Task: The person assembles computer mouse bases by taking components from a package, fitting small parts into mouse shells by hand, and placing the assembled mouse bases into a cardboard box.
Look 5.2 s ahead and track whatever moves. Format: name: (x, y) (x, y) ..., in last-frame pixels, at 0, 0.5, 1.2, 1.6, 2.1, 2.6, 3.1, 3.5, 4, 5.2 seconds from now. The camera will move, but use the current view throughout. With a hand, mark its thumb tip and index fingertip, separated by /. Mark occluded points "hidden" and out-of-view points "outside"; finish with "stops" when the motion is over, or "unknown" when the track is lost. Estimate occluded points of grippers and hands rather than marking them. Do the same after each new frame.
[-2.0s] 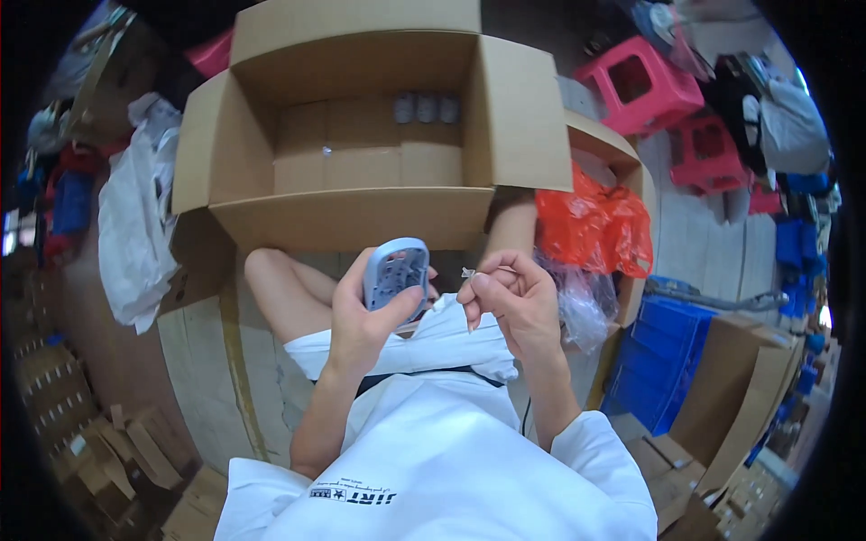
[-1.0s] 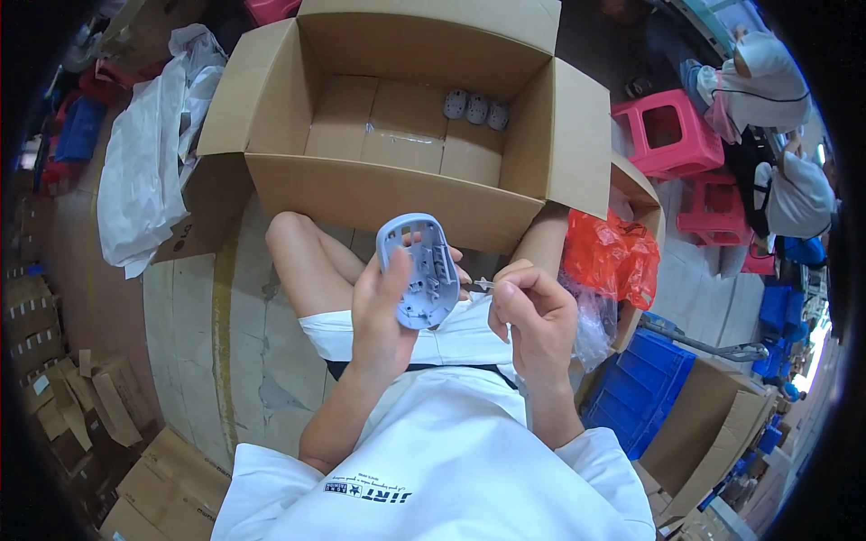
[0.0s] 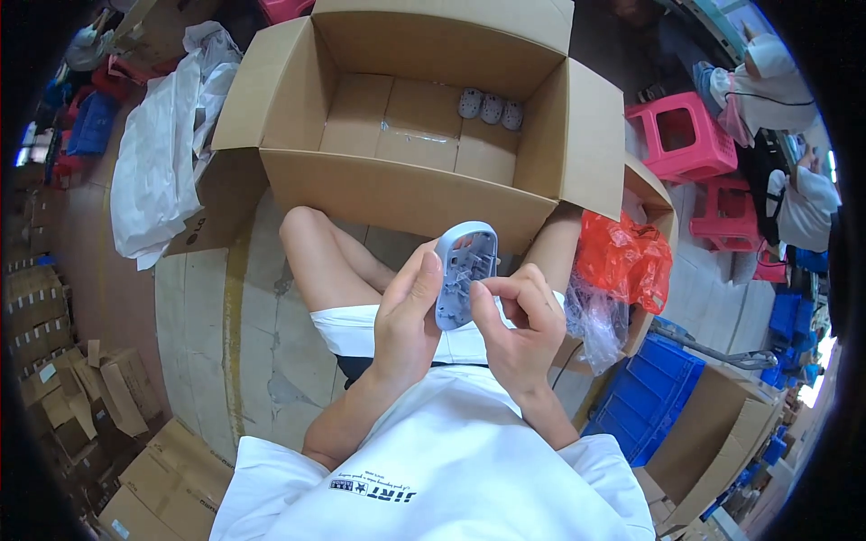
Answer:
light blue mouse base: (465, 273) (472, 273) (470, 276) (467, 276) (471, 280) (468, 275) (479, 276) (494, 283) (507, 285) (499, 290)
left hand: (426, 257)/(466, 241) (441, 265)/(466, 243) (459, 283)/(452, 249) (458, 285)/(452, 252) (459, 289)/(455, 254) (457, 285)/(453, 252) (448, 272)/(447, 250) (461, 278)/(459, 257) (471, 283)/(471, 260) (486, 327)/(502, 263)
right hand: (474, 289)/(479, 294) (472, 289)/(478, 287) (488, 281)/(498, 264) (476, 283)/(487, 261) (479, 283)/(485, 267) (482, 283)/(487, 264) (587, 293)/(585, 291) (599, 298)/(600, 300) (604, 304)/(603, 307) (511, 277)/(517, 275)

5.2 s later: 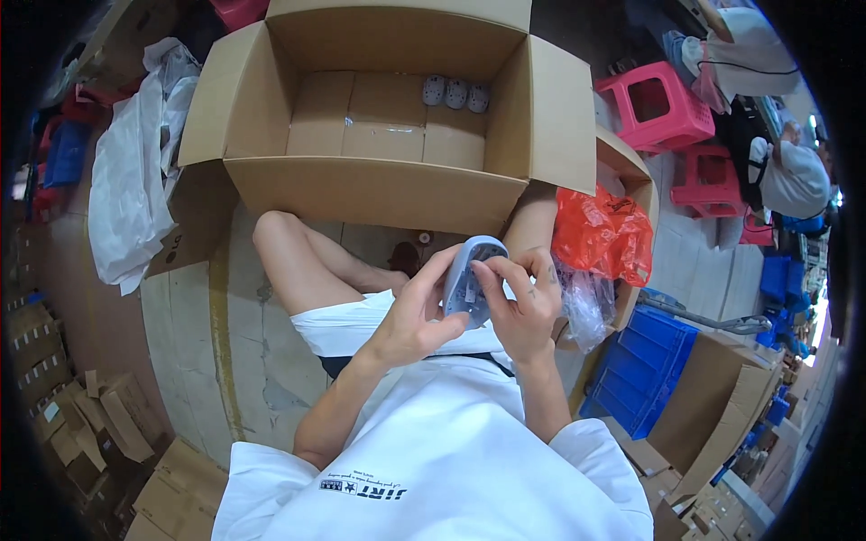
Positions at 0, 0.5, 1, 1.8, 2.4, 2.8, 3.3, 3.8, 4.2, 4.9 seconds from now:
light blue mouse base: (472, 280) (452, 221) (391, 102) (417, 89) stops
light blue mouse base: hidden hidden hidden hidden hidden hidden (588, 229) (579, 225) (589, 225) (478, 278)
red plastic bag: (602, 235) (602, 235) (602, 235) (602, 235) (599, 223) (609, 188) (592, 201) stops
left hand: (462, 319)/(473, 252) (444, 236)/(444, 198) (387, 108)/(384, 103) (367, 122)/(367, 128) (366, 152)/(365, 154) (386, 164)/(385, 165) (391, 186)/(391, 187) (371, 207)/(371, 209) (369, 210)/(369, 211) (495, 283)/(493, 272)
right hand: (483, 265)/(488, 263) (533, 247)/(532, 249) (527, 254)/(530, 260) (596, 217)/(611, 212) (616, 219)/(619, 221) (626, 169)/(619, 172) (566, 213)/(576, 214) (588, 223)/(594, 227) (600, 230)/(602, 232) (553, 283)/(551, 273)

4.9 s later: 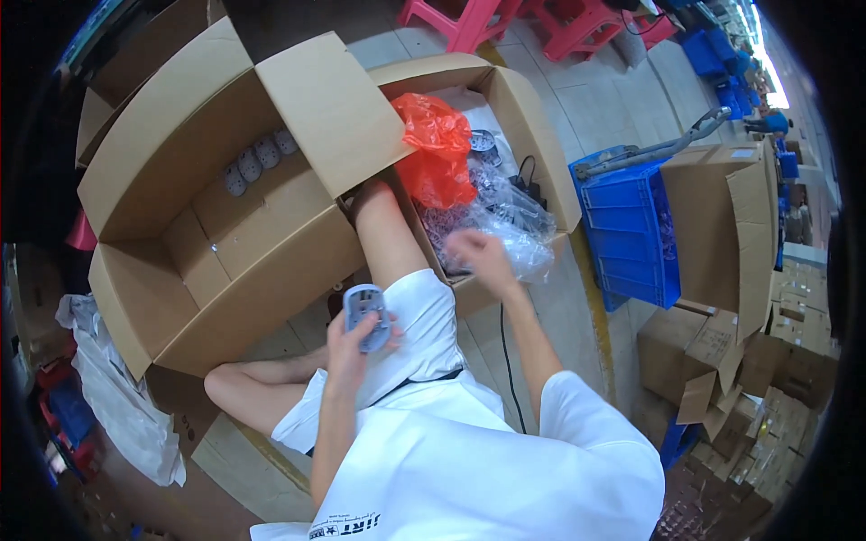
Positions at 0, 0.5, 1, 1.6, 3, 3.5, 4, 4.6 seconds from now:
light blue mouse base: (365, 318) (324, 337) (324, 335) (326, 333) (302, 348) (312, 347) (315, 340) (301, 357)
red plastic bag: (433, 149) (433, 149) (433, 149) (433, 149) (434, 143) (443, 132) (447, 136) (445, 143)
left hand: (377, 315)/(377, 301) (294, 326)/(331, 313) (293, 324)/(330, 312) (296, 316)/(336, 304) (281, 341)/(304, 330) (289, 332)/(313, 327) (293, 327)/(315, 322) (279, 345)/(304, 338)
right hand: (454, 255)/(448, 246) (476, 233)/(478, 230) (496, 209)/(499, 209) (516, 218)/(511, 209) (455, 152)/(444, 155) (474, 110)/(450, 104) (468, 114)/(445, 119) (431, 125)/(419, 126)

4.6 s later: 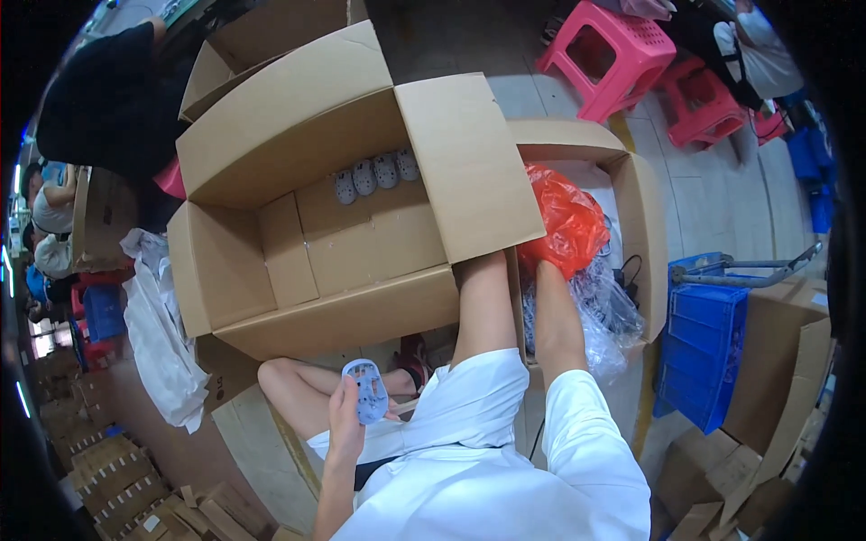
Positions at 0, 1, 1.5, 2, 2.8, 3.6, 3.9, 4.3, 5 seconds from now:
light blue mouse base: (365, 391) (336, 416) (316, 431) (320, 427) (309, 427) (324, 426) (327, 427) (328, 426) (340, 422)
red plastic bag: (562, 220) (546, 236) stops
small metal contact: hidden (370, 418) (363, 424) (355, 431) (357, 424) hidden hidden hidden hidden
left hand: (349, 376)/(374, 374) (354, 426)/(341, 396) (335, 444)/(317, 410) (339, 442)/(326, 410) (304, 428)/(317, 401) (291, 427)/(320, 395) (297, 427)/(323, 400) (298, 431)/(325, 395) (338, 431)/(324, 403)
right hand: (552, 196)/(539, 193) (381, 415)/(367, 404) (363, 427)/(358, 417) (359, 430)/(372, 425) (365, 430)/(370, 431) (345, 430)/(347, 429) (349, 431)/(350, 431) (351, 432)/(349, 432) (346, 438)/(352, 435)

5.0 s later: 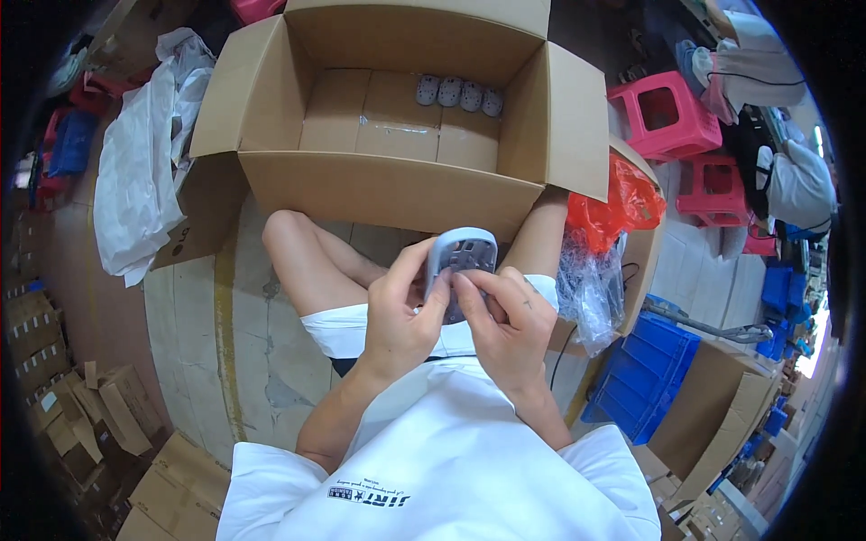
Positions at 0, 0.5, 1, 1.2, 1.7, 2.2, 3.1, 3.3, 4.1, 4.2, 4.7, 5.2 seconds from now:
light blue mouse base: (460, 270) (445, 289) (454, 295) (457, 298) (464, 314) (467, 331) (458, 320) (460, 320) (431, 284) (437, 285) (455, 286) (469, 285)
left hand: (444, 285)/(445, 244) (436, 295)/(439, 259) (442, 294)/(445, 259) (447, 301)/(452, 268) (454, 313)/(470, 282) (458, 328)/(476, 299) (441, 327)/(459, 283) (438, 329)/(460, 282) (424, 303)/(424, 254) (428, 309)/(428, 254) (449, 329)/(451, 256) (465, 328)/(465, 257)
right hand: (461, 292)/(473, 288) (621, 354)/(556, 346) (507, 397)/(500, 333) (471, 368)/(477, 308) (480, 346)/(473, 319) (490, 351)/(480, 336) (491, 332)/(477, 317) (491, 345)/(481, 322) (523, 286)/(509, 268) (515, 291)/(505, 276) (471, 291)/(472, 275) (475, 277)/(476, 268)

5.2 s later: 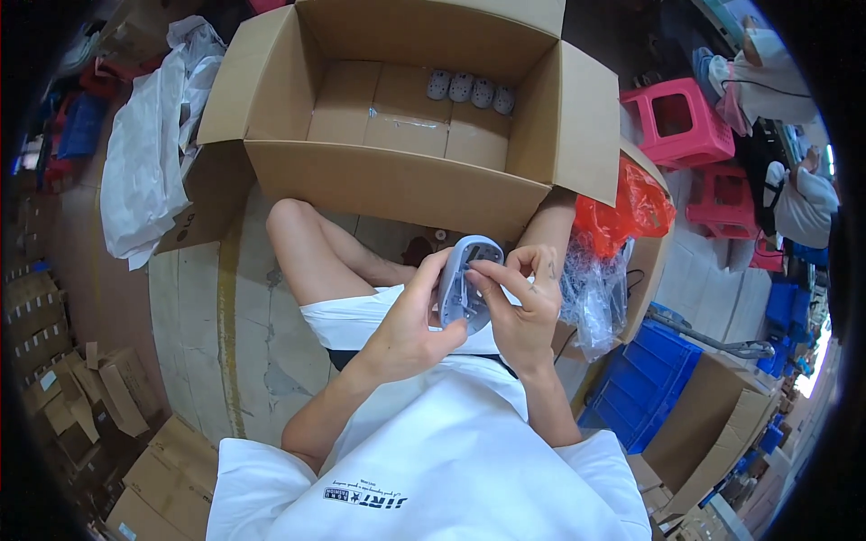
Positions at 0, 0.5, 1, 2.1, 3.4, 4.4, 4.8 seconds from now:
light blue mouse base: (470, 284) (484, 282) (448, 266) (469, 272) (429, 256) (435, 251) (436, 251)
clear plastic bag of parts: (595, 300) (595, 300) (613, 306) (597, 298) stops
left hand: (462, 327)/(467, 255) (473, 308)/(480, 253) (447, 274)/(446, 242) (474, 282)/(470, 246) (444, 259)/(425, 234) (447, 244)/(442, 219) (446, 246)/(444, 223)
right hand: (477, 276)/(477, 266) (490, 278)/(491, 272) (603, 284)/(606, 281) (574, 289)/(570, 280) (458, 267)/(466, 266) (469, 264)/(452, 275) (470, 260)/(454, 283)

